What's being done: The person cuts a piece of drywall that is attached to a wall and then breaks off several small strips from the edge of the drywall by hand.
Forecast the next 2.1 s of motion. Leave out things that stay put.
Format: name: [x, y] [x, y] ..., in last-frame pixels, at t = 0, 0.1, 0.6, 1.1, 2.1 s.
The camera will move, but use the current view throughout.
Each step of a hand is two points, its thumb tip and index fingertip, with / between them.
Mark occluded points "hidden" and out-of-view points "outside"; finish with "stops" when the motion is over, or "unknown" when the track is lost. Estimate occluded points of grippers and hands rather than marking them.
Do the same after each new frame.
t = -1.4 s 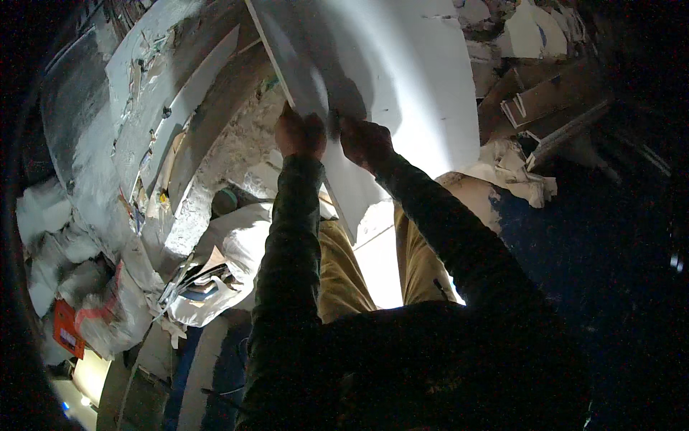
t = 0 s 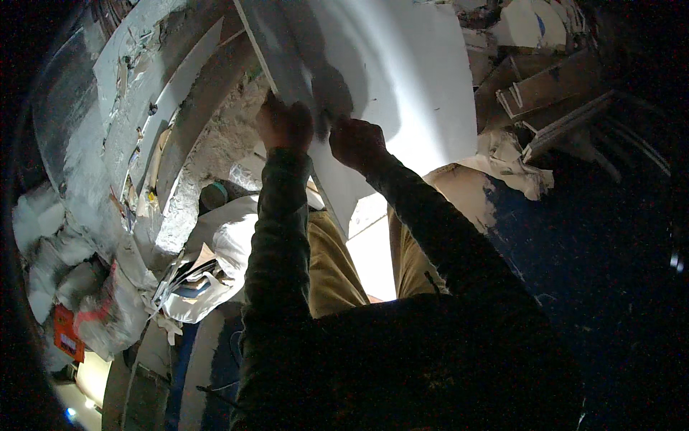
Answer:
utility knife: [329, 117] [345, 145] [348, 145] [329, 115] [354, 173]
right hand: [343, 141]/[342, 135] [354, 169]/[355, 167] [349, 160]/[357, 154] [334, 133]/[335, 132] [358, 184]/[364, 183]

